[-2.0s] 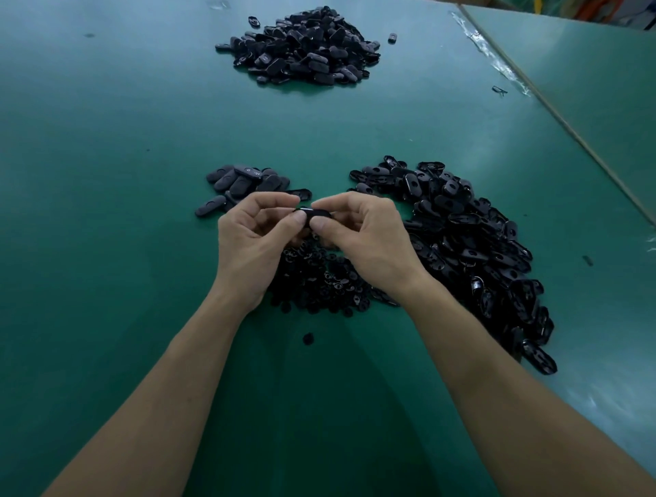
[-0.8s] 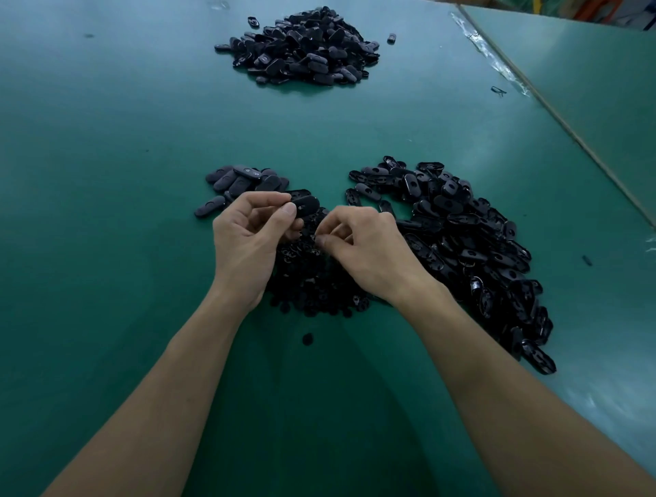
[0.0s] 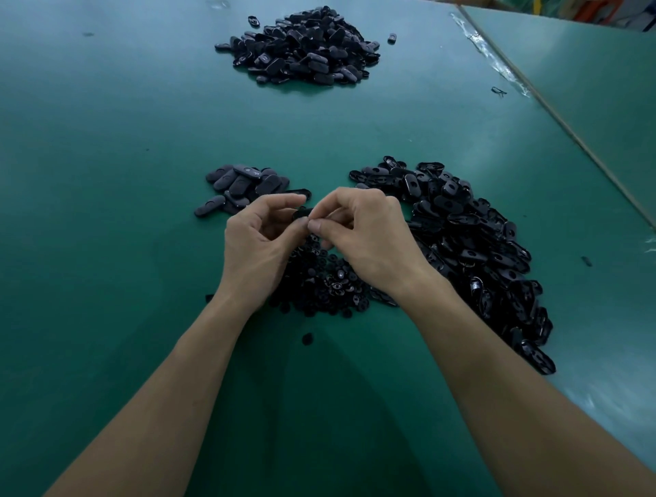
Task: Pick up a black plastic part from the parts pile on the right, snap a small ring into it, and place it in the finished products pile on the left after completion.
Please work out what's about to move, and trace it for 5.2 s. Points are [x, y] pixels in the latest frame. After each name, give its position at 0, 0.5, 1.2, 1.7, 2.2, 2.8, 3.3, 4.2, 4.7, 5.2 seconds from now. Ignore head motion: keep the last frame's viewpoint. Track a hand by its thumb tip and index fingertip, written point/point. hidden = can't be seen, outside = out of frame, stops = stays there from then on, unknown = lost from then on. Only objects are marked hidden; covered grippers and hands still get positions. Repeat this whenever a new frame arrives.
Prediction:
black oval plastic part: [303, 213] [310, 213] [307, 217] [306, 218] [304, 217] [297, 218] [312, 216] [308, 217] [245, 183] hidden
left hand: [312, 220]/[306, 202] [312, 223]/[308, 207] [312, 225]/[310, 209] [312, 224]/[312, 208] [313, 225]/[311, 210] [310, 223]/[307, 212] [314, 225]/[306, 208] [306, 221]/[302, 208] [273, 207]/[234, 179] [283, 208]/[254, 167]
right hand: [313, 223]/[312, 223] [318, 223]/[310, 209] [325, 215]/[314, 212] [326, 213]/[311, 211] [324, 214]/[310, 212] [313, 216]/[299, 208] [321, 220]/[316, 210] [327, 209]/[319, 200] [380, 218]/[376, 204] [391, 210]/[379, 196]

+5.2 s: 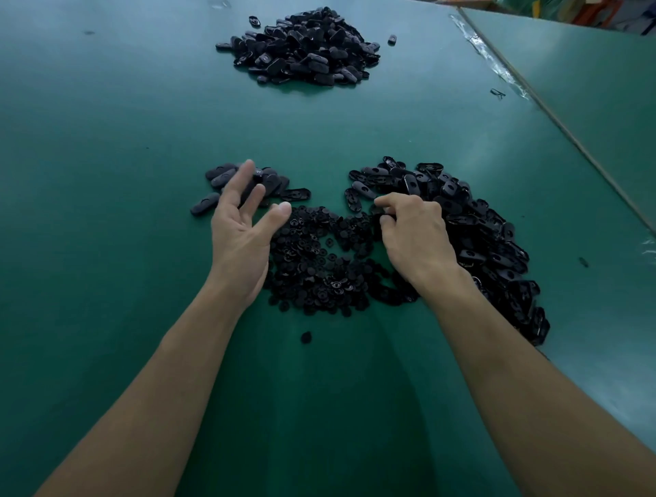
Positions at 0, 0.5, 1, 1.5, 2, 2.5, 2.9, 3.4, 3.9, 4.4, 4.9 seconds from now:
black oval plastic part: [380, 210] [343, 203] [303, 209] [307, 211] [299, 203] [291, 197] [293, 196] [296, 196] [297, 198] [301, 205] [306, 211]
left hand: [282, 206]/[254, 165] [303, 208]/[301, 198] [298, 209]/[301, 199] [303, 212]/[304, 199] [314, 215]/[305, 199] [291, 206]/[289, 175] [298, 210]/[293, 180] [296, 211]/[296, 179] [298, 213]/[297, 183] [310, 220]/[313, 200] [314, 224]/[312, 202]
right hand: [390, 210]/[378, 196] [346, 198]/[343, 187] [312, 211]/[309, 189] [318, 208]/[316, 212] [318, 214]/[318, 212] [321, 256]/[319, 252] [321, 257]/[318, 252] [319, 244]/[323, 247] [310, 229]/[307, 230] [307, 213]/[301, 201] [321, 209]/[313, 208]

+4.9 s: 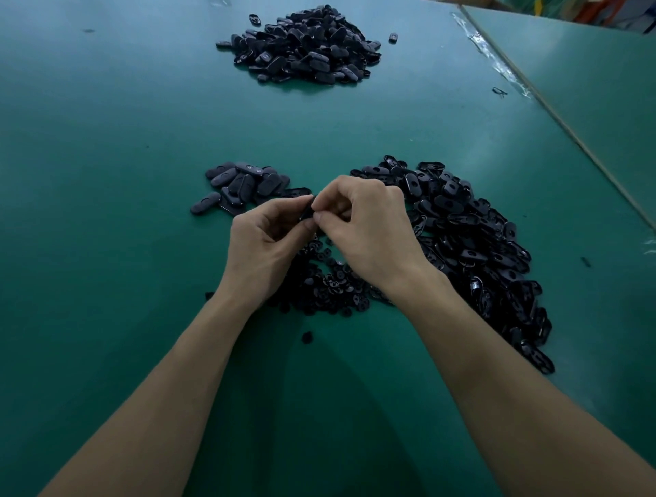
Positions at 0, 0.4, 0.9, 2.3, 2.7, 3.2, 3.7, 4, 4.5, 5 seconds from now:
black oval plastic part: [306, 211] [307, 212] [309, 213] [310, 217] [310, 216] [308, 217] [252, 181] [247, 184] hidden hidden
black oval plastic part: hidden hidden hidden hidden hidden hidden hidden [378, 215] [385, 214] [345, 213]
left hand: [314, 224]/[312, 201] [312, 219]/[313, 203] [311, 221]/[313, 202] [315, 227]/[305, 199] [315, 227]/[307, 203] [312, 225]/[303, 207] [264, 196]/[255, 175] [272, 202]/[234, 175] [279, 204]/[239, 158] [301, 203]/[294, 183]
right hand: [322, 209]/[313, 208] [320, 210]/[313, 209] [322, 215]/[316, 215] [324, 222]/[318, 212] [325, 218]/[319, 212] [327, 218]/[313, 208] [378, 220]/[376, 200] [375, 219]/[372, 200] [377, 214]/[376, 205] [325, 204]/[334, 193]

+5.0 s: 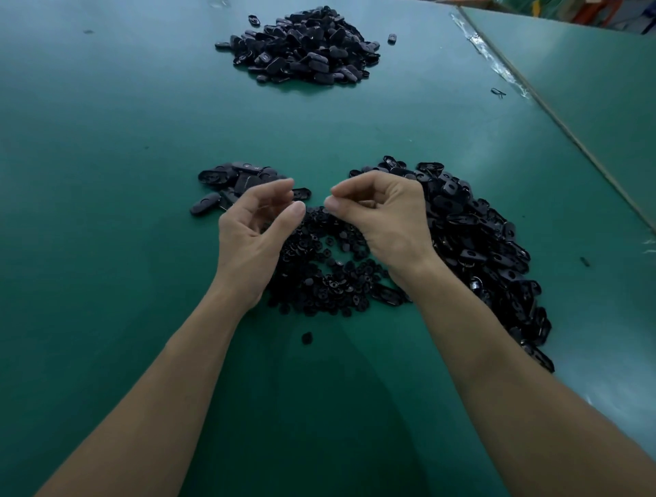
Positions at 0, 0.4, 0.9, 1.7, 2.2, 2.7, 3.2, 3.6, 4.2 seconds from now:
black oval plastic part: [345, 213] [306, 212] [309, 209] [317, 229] [313, 224] [319, 221] [308, 210] [312, 216] [314, 215]
left hand: [301, 204]/[294, 184] [316, 216]/[318, 204] [319, 218]/[313, 202] [311, 215]/[310, 210] [302, 209]/[306, 204] [311, 216]/[310, 202] [309, 218]/[303, 207] [314, 224]/[309, 213] [314, 228]/[311, 214]
right hand: [325, 205]/[334, 193] [318, 208]/[324, 198] [315, 207]/[318, 199] [316, 249]/[321, 245] [328, 213]/[328, 213] [324, 206]/[316, 200] [322, 217]/[313, 213] [324, 215]/[319, 207] [325, 212]/[330, 200]

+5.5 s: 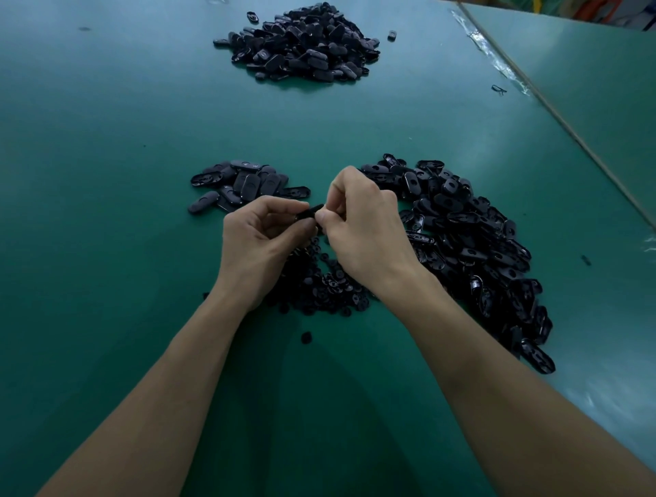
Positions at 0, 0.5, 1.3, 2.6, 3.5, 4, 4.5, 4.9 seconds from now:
left hand: [314, 224]/[308, 209] [317, 229]/[307, 215] [314, 224]/[302, 211] [311, 226]/[313, 207] [311, 225]/[314, 207] [319, 233]/[322, 216] [319, 229]/[319, 216] [316, 227]/[313, 214]
right hand: [321, 210]/[329, 210] [325, 210]/[331, 215] [316, 214]/[317, 209] [328, 208]/[311, 204] [325, 211]/[330, 200] [332, 221]/[329, 206] [327, 224]/[315, 215] [327, 216]/[317, 202]

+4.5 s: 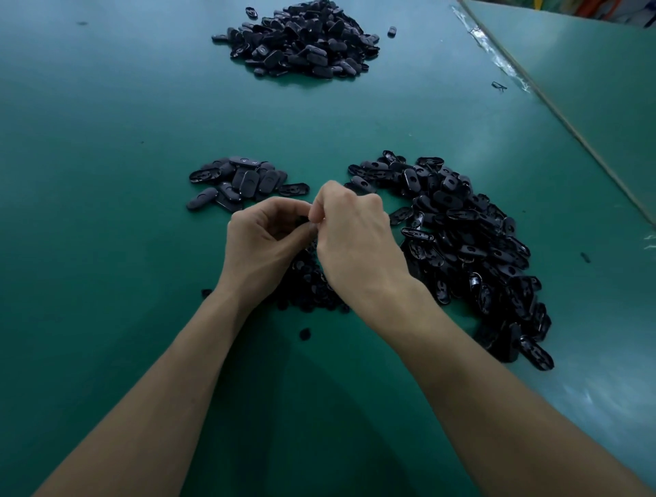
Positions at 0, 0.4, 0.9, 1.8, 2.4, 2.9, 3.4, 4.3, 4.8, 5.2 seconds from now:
black oval plastic part: [313, 217] [310, 216] [311, 215] [308, 212] [247, 181] stops
black oval plastic part: hidden hidden hidden hidden [366, 205] [368, 195] [305, 205] [311, 211] stops
left hand: [318, 226]/[318, 213] [315, 224]/[312, 210] [314, 223]/[308, 203] [303, 215]/[299, 203] [268, 197]/[238, 171] [284, 202]/[283, 188] [306, 212]/[305, 199] [300, 209]/[303, 198] stops
right hand: [326, 220]/[314, 211] [326, 213]/[316, 198] [323, 218]/[313, 207] [335, 204]/[322, 195] [369, 210]/[374, 198] [373, 194]/[374, 191] [313, 216]/[315, 203] [332, 235]/[334, 223] [331, 223]/[323, 218] [333, 231]/[321, 227]

